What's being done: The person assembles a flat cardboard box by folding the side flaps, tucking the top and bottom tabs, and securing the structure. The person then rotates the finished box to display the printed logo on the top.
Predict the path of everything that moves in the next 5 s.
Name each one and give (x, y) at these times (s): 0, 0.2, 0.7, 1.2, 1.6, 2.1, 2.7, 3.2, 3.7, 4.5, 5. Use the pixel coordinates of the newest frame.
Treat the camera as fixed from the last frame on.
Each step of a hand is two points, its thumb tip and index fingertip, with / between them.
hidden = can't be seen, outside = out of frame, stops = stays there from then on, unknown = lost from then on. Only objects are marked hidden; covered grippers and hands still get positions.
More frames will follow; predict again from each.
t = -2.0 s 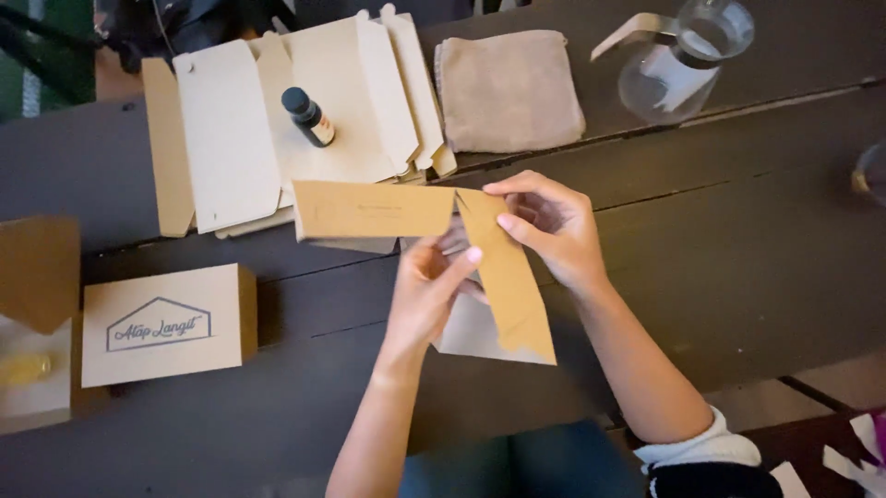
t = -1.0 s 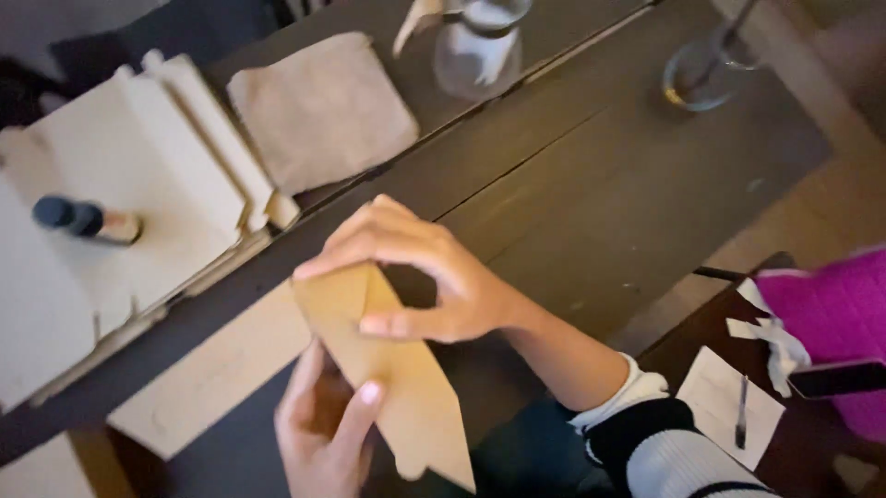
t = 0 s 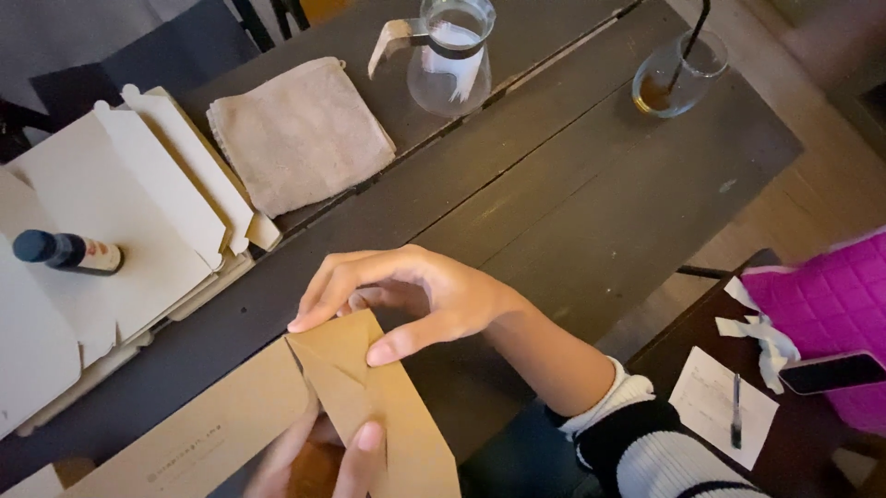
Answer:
brown cardboard box: (318, 401) (295, 409) (141, 399) (215, 395) (202, 406) (206, 419) (195, 439) (217, 426) (215, 428) (211, 428) (192, 445)
left hand: (373, 425)/(335, 353) (352, 425)/(314, 366) (200, 393)/(79, 387) (276, 353)/(238, 312) (291, 368)/(274, 318) (306, 401)/(317, 349) (296, 410)/(297, 355) (299, 388)/(290, 334) (286, 400)/(267, 352) (278, 408)/(247, 347) (271, 422)/(240, 363)
right hand: (366, 355)/(306, 324) (341, 358)/(281, 325) (348, 473)/(253, 384) (333, 306)/(270, 333) (335, 340)/(304, 355) (368, 420)/(349, 362) (308, 379)/(355, 359) (302, 358)/(351, 340) (301, 362)/(356, 342) (307, 362)/(315, 338) (296, 391)/(286, 379)

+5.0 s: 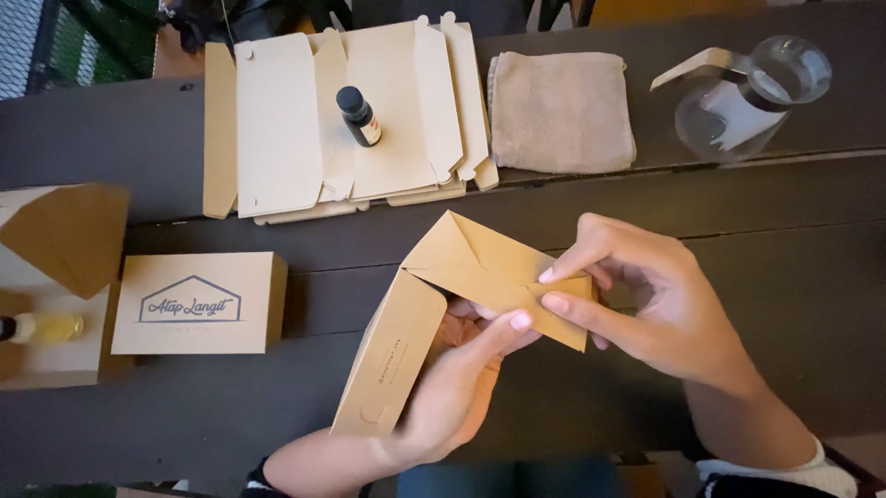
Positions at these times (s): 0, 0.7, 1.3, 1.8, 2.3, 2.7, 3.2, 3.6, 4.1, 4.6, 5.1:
brown cardboard box: (450, 293) (441, 291) (437, 270) (420, 269) (434, 260) (407, 272) (452, 278) (486, 283) (481, 330) (525, 378) (525, 354)
left hand: (517, 313)/(499, 257) (508, 305)/(509, 257) (461, 267)/(445, 211) (440, 253)/(420, 214) (423, 240)/(438, 222) (293, 238)/(315, 237) (291, 242)/(358, 188) (549, 372)/(541, 273) (585, 409)/(547, 302) (544, 345)/(566, 323) (519, 269)/(548, 249)
right hand: (548, 302)/(549, 288) (541, 305)/(533, 281) (530, 331)/(517, 266) (503, 344)/(504, 291) (468, 341)/(481, 298) (495, 326)/(501, 259) (602, 242)/(562, 232) (599, 271)/(578, 260) (561, 356)/(530, 285) (556, 290)/(526, 257) (542, 220)/(513, 199)

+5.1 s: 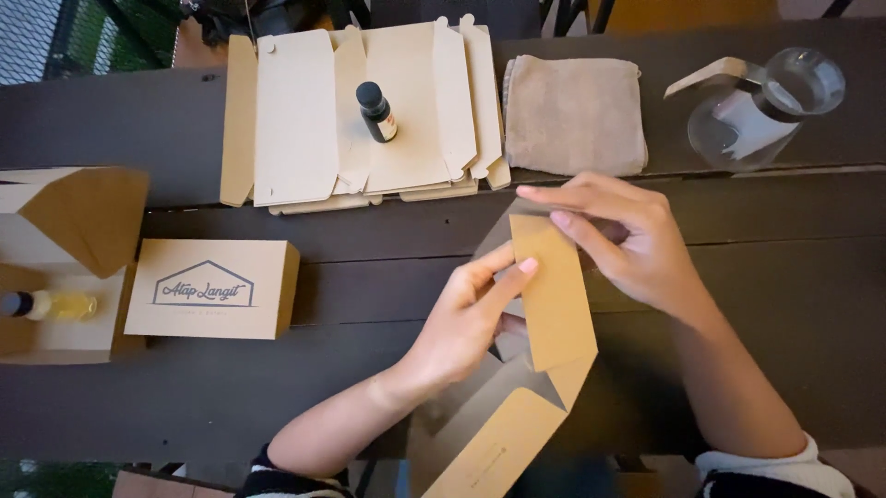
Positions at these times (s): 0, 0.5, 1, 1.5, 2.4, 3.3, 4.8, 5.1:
brown cardboard box: (533, 346) (527, 341) (527, 349) (529, 348) (528, 366) (533, 363) (527, 334) (516, 342)
left hand: (531, 262)/(559, 244) (522, 255)/(525, 258) (527, 271)/(536, 268) (527, 270)/(529, 272) (523, 268)/(517, 283) (562, 325)/(546, 268) (514, 309)/(500, 259) (519, 328)/(507, 289)
right hand: (554, 215)/(527, 193) (572, 208)/(552, 218) (574, 226)/(556, 246) (582, 229)/(549, 247) (566, 275)/(564, 271) (562, 270)/(559, 265) (578, 382)/(570, 331) (606, 401)/(590, 352)

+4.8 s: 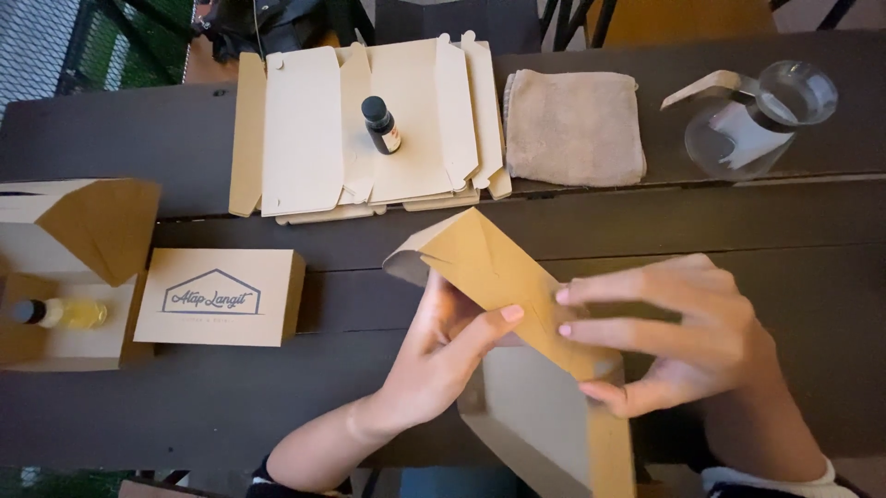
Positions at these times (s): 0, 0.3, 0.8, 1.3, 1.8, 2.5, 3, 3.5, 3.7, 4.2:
brown cardboard box: (526, 339) (515, 346) (516, 319) (520, 311) (518, 313) (517, 314) (518, 313) (511, 313) (510, 308) (501, 295)
left hand: (513, 314)/(500, 266) (519, 332)/(506, 295) (536, 314)/(535, 272) (537, 312)/(541, 274) (534, 312)/(535, 269) (532, 307)/(526, 265) (527, 301)/(528, 263) (517, 300)/(505, 263) (514, 296)/(502, 257) (503, 288)/(489, 250)
right hand: (576, 386)/(567, 336) (602, 403)/(587, 356) (551, 332)/(581, 311) (554, 302)/(572, 275) (551, 295)/(577, 273) (551, 283)/(566, 277) (547, 293)/(554, 283) (527, 336)/(544, 284) (528, 331)/(544, 284) (529, 321)/(553, 263)

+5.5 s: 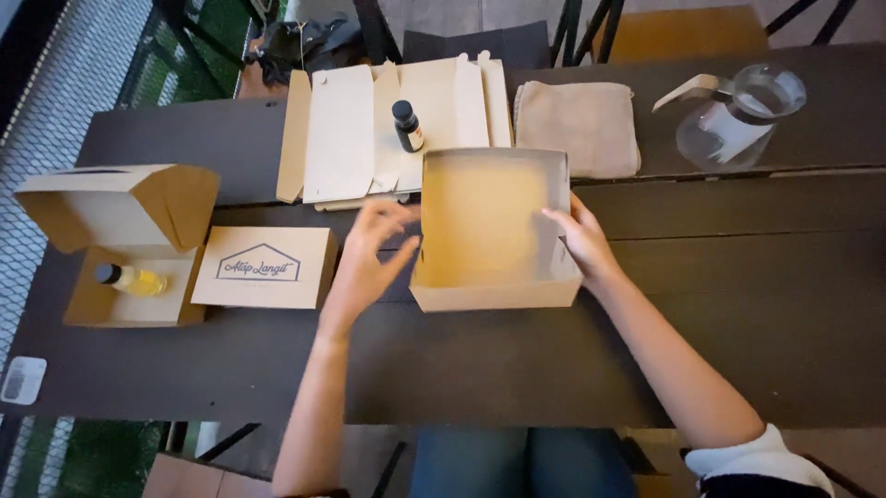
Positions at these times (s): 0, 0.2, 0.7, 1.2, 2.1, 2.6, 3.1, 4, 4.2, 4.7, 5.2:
brown cardboard box: (496, 228) (494, 229) (495, 264) (497, 254) (492, 242) (495, 239) (501, 248) (490, 205) (480, 217) (469, 224) (469, 216)
left hand: (417, 239)/(412, 224) (441, 214)/(430, 185) (442, 245)/(439, 236) (448, 237)/(441, 260) (445, 228)/(436, 226) (412, 236)/(406, 192) (417, 253)/(426, 219) (413, 218)/(416, 204) (409, 216)/(409, 213) (403, 215)/(403, 223) (435, 248)/(411, 227)
right hand: (537, 212)/(550, 185) (542, 213)/(561, 188) (537, 243)/(548, 212) (548, 225)/(567, 196) (542, 223)/(573, 161) (564, 227)/(573, 167) (565, 240)/(551, 203) (541, 243)/(548, 188) (526, 260)/(530, 199) (515, 264)/(518, 205) (514, 272)/(534, 188)

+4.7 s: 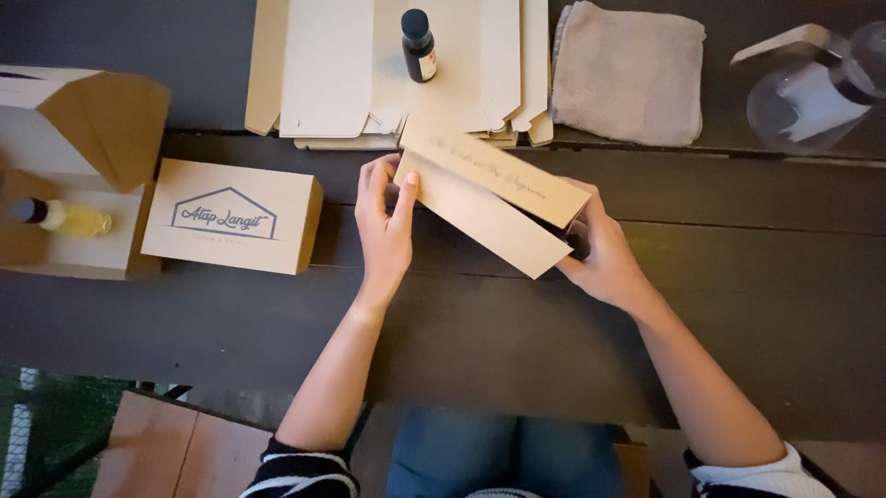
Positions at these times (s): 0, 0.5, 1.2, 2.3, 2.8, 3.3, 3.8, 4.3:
brown cardboard box: (491, 194) (492, 184) (470, 189) (486, 189) (513, 221) stops
left hand: (410, 175)/(409, 184) (450, 229)/(421, 197) (518, 260)/(514, 260) (456, 211)/(386, 147) (462, 226)/(438, 167) (459, 232)/(434, 188) stops
right hand: (539, 247)/(555, 177) (538, 258)/(581, 159) (513, 271)/(528, 213) (515, 269)/(555, 200) (566, 255)/(609, 165) (566, 259)/(601, 177) (566, 249)/(594, 188) (568, 248)/(595, 197)

